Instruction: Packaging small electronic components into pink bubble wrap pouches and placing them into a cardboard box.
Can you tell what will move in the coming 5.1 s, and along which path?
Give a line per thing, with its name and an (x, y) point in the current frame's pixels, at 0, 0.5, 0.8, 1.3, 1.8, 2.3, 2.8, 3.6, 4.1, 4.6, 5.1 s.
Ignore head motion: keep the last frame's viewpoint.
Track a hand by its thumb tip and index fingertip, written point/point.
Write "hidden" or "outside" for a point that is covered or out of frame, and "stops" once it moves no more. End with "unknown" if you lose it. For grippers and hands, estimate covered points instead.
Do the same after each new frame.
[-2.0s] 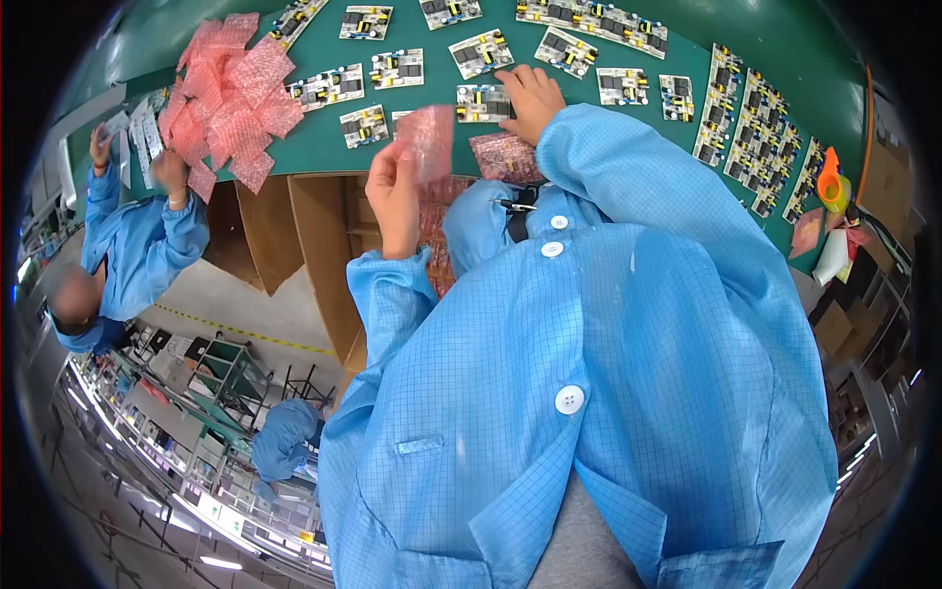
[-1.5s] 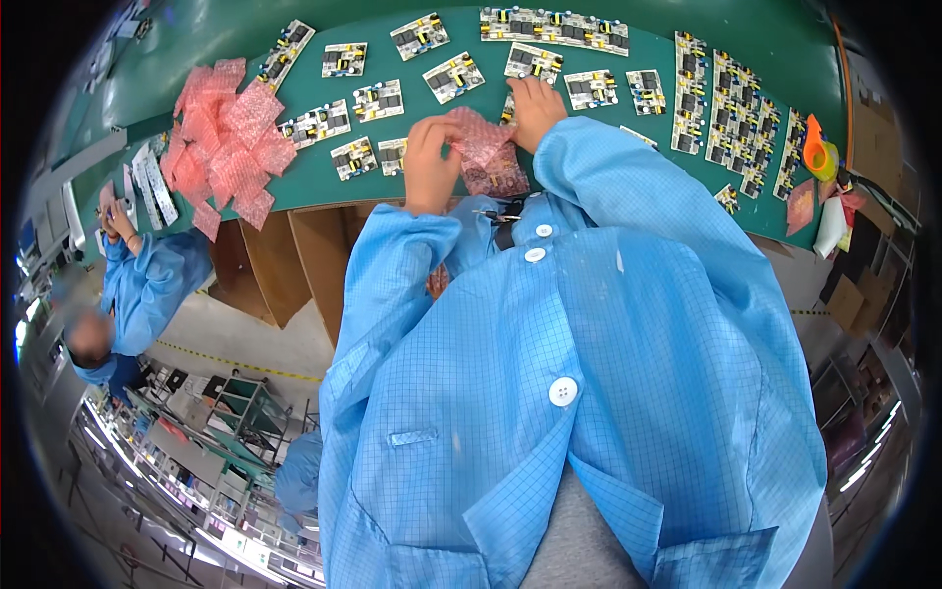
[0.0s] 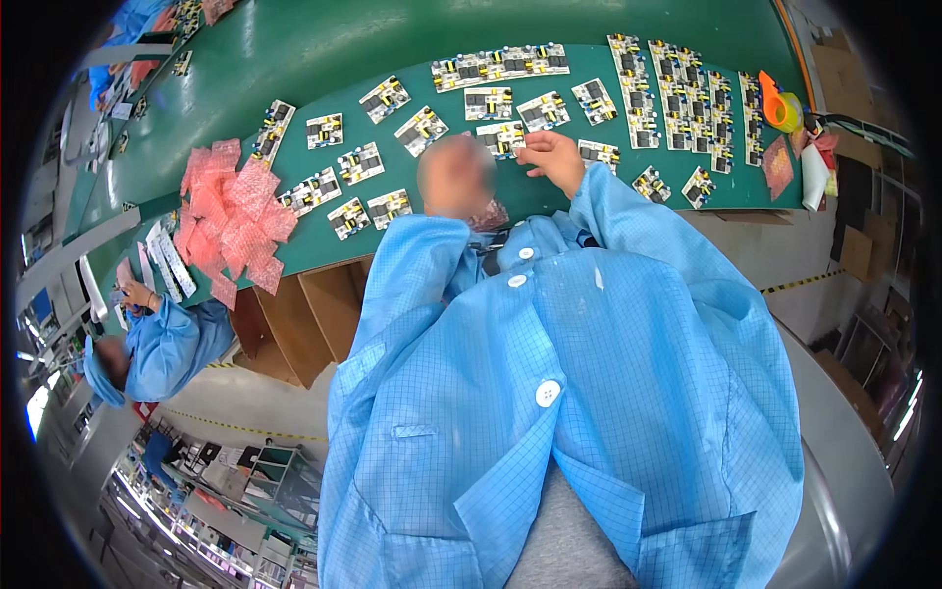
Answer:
pink bubble wrap pouch: (468, 150) (458, 154) (461, 153) (466, 156) (478, 147) (481, 134) (494, 126) (467, 172) (395, 192) (423, 201) (452, 164)
left hand: (467, 164)/(464, 160) (463, 163)/(461, 159) (470, 165)/(467, 160) (473, 161)/(470, 156) (484, 158)/(479, 152) (487, 145)/(482, 139) (438, 124)/(445, 103) (493, 187)/(481, 138) (347, 201)/(400, 157) (462, 202)/(483, 196) (449, 220)/(438, 213)
right hand: (519, 152)/(522, 142) (511, 161)/(514, 150) (512, 153)/(518, 147) (504, 153)/(511, 148) (500, 151)/(510, 147) (505, 146)/(509, 140) (544, 143)/(532, 126) (511, 180)/(487, 156) (452, 180)/(441, 169) (467, 193)/(459, 189) (474, 159)/(472, 152)

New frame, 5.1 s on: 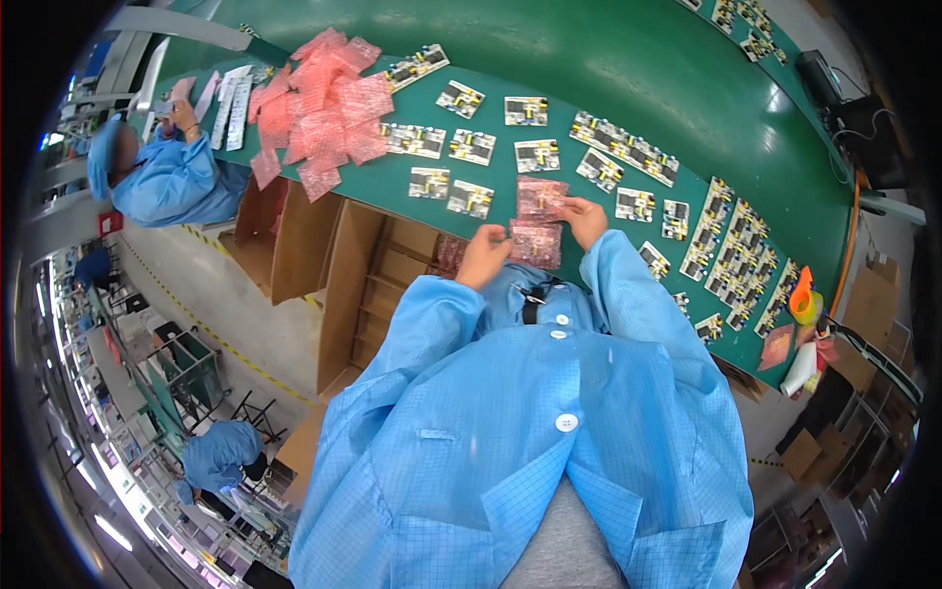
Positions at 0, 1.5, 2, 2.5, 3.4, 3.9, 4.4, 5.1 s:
pink bubble wrap pouch: hidden (502, 152) (531, 155) (523, 158) (537, 151) (549, 144) (553, 150) (538, 163)
small circuit board: (599, 169) (586, 162) (594, 184) (585, 173) (577, 155) (580, 147) (580, 153) hidden
left hand: (510, 241)/(502, 230) (479, 143)/(480, 134) (540, 182)/(539, 165) (540, 171)/(539, 162) (539, 165)/(539, 161) (548, 157)/(548, 152) (555, 157)/(555, 151) (530, 155)/(533, 156)
right hand: (557, 206)/(557, 199) (551, 181)/(563, 154) (575, 202)/(588, 176) (580, 200)/(592, 174) (572, 178)/(579, 158) (571, 166)/(579, 150) (566, 172)/(575, 152) (564, 160)/(554, 161)

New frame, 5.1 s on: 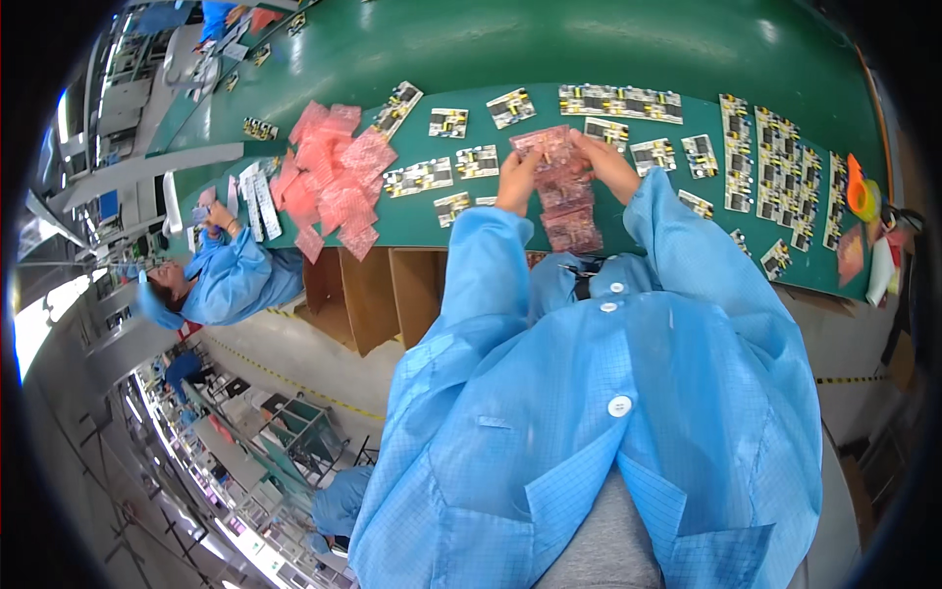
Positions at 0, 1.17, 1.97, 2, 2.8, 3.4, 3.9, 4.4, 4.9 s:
pink bubble wrap pouch: hidden (362, 156) (507, 104) (509, 107) (508, 99) (517, 96) (527, 103) (534, 127) (547, 153)
small circuit board: (511, 107) (512, 114) (580, 101) (582, 103) (565, 107) (551, 97) (556, 104) (570, 122) (571, 149)
left hand: (536, 146)/(540, 146) (397, 154)/(384, 156) (479, 115)/(481, 115) (483, 118)/(485, 119) (526, 114)/(524, 109) (520, 109)/(519, 105) (529, 125)/(531, 120) (545, 147)/(545, 141) (556, 165)/(555, 161)
right hand: (568, 140)/(561, 143) (536, 125)/(526, 92) (589, 114)/(602, 96) (593, 116)/(607, 97) (577, 120)/(583, 95) (562, 110)/(562, 82) (573, 122)/(566, 85) (587, 138)/(577, 98) (579, 169)/(576, 121)

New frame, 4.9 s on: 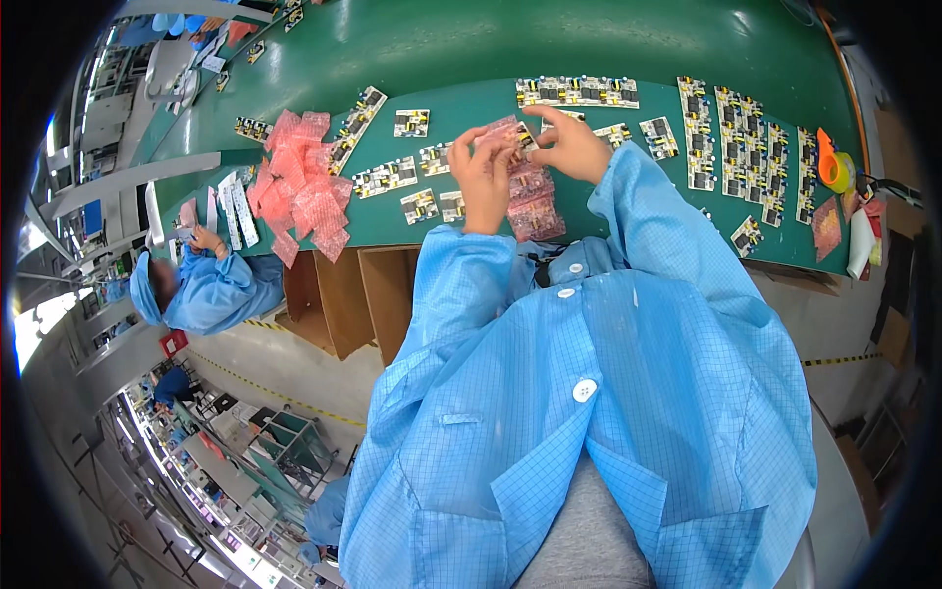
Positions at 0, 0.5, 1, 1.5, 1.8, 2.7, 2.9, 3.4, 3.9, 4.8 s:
pink bubble wrap pouch: (497, 141) (517, 149) (480, 113) (479, 103) stops
pink bubble wrap pouch: hidden hidden hidden hidden (319, 160) (438, 121) (574, 154) (602, 175) (611, 203) (606, 193)
small circuit board: (565, 121) (565, 121) (565, 121) (568, 130) (564, 125) (583, 166) (605, 187) (630, 225) (635, 237) (641, 221)
left hand: (509, 154)/(508, 149) (517, 149)/(494, 128) (472, 109)/(471, 105) (420, 120)/(399, 113) (339, 166)/(333, 158) (451, 143)/(443, 132) (551, 175)/(554, 155) (589, 202)/(594, 188) (590, 219)/(612, 202) (603, 206)/(603, 201)
right hand: (532, 156)/(528, 110) (550, 160)/(547, 127) (590, 156)/(594, 125) (582, 151)/(586, 115) (583, 147)/(583, 117) (589, 192)/(592, 163) (609, 209)/(617, 182) (626, 242)/(638, 221) (632, 256)/(644, 238) (635, 242)/(652, 222)

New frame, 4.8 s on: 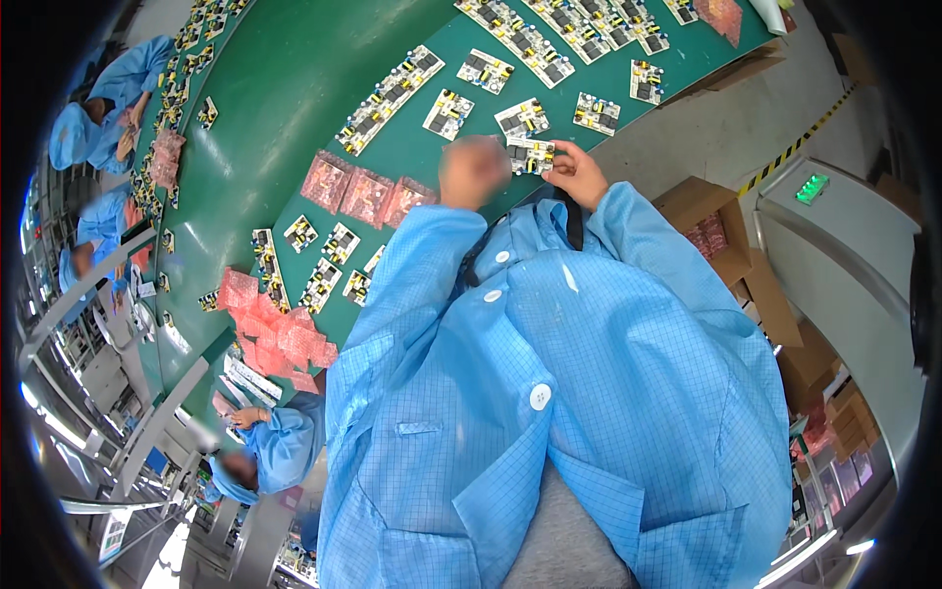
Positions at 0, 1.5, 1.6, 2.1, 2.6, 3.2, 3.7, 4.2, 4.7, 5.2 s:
pink bubble pouch with circuit board: (451, 227) (451, 227) (451, 227) (451, 227) (451, 227) (451, 227) (451, 227) (454, 239) (456, 249) (447, 239)
pink bubble wrap pouch: (409, 203) (409, 203) (409, 203) (409, 203) (409, 203) (409, 203) (409, 203) (438, 212) (462, 220) (461, 211)
pink bubble wrap pouch: (367, 196) (367, 196) (367, 196) (367, 196) (367, 196) (367, 196) (367, 196) (367, 196) (399, 196) (429, 197)
pink bubble wrap pouch: (327, 180) (327, 180) (327, 180) (327, 180) (327, 180) (327, 180) (334, 169) (342, 186) (411, 200) (408, 199)
pink bubble wrap pouch: (484, 156) (422, 157) (421, 161) (427, 168) (366, 192) (324, 182) (330, 169) (339, 191) (407, 206) (405, 201)
small circuit board: (531, 156) (452, 147) (448, 152) hidden hidden hidden hidden hidden hidden hidden
left hand: (491, 170)/(488, 165) (438, 178)/(433, 172) (433, 176)/(428, 170) (433, 181)/(422, 169) (363, 199)/(363, 186) (318, 189)/(288, 192) (344, 190)/(314, 166) (353, 206)/(327, 188) (427, 225)/(391, 204) (427, 219)/(392, 199)
right hand: (544, 176)/(546, 144) (467, 157)/(473, 132) (463, 157)/(464, 129) (456, 167)/(448, 145) (395, 166)/(393, 159) (378, 202)/(390, 168) (373, 202)/(386, 172) (451, 227)/(452, 208) (460, 241)/(468, 224) (446, 219)/(447, 214)

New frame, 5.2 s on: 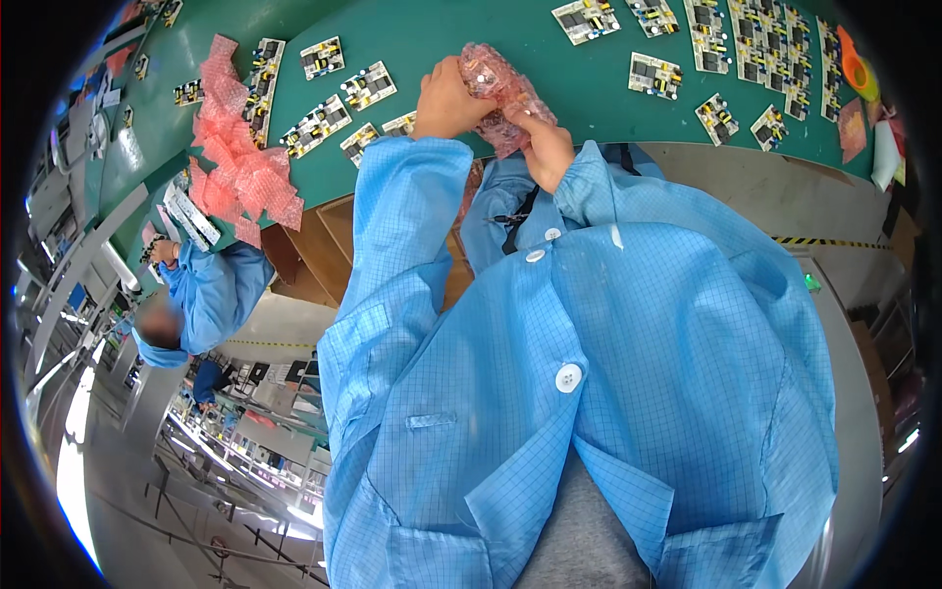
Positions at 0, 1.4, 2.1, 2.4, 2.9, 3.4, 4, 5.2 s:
pink bubble pouch with circuit board: (503, 135) (712, 189) (677, 252) (658, 277) (487, 293) (518, 311) (534, 277) (503, 276)
pink bubble wrap pouch: (528, 113) (656, 184) (635, 266) (617, 287) (476, 308) (509, 317) (525, 279) (497, 277)
pink bubble wrap pouch: (500, 81) (562, 204) (584, 290) (567, 312) (459, 325) (499, 323) (514, 281) (491, 277)
pink bubble wrap pouch: (487, 72) (519, 201) (536, 277) (536, 299) (458, 331) (492, 326) (507, 281) (484, 277)
pink bubble wrap pouch: (475, 72) (477, 190) (488, 270) (496, 295) (448, 341) (482, 331) (498, 282) hidden
left hand: (491, 103)/(460, 63) (530, 201)/(539, 147) (542, 321)/(561, 224) (538, 343)/(542, 233) (475, 345)/(459, 314) (490, 330)/(481, 320) (504, 287)/(488, 278) (469, 267)/(471, 263)
right hand: (513, 115)/(513, 109) (686, 229)/(686, 157) (633, 342)/(621, 204) (611, 346)/(608, 226) (478, 337)/(463, 286) (500, 324)/(516, 312) (525, 290)/(539, 275) (598, 174)/(587, 162)

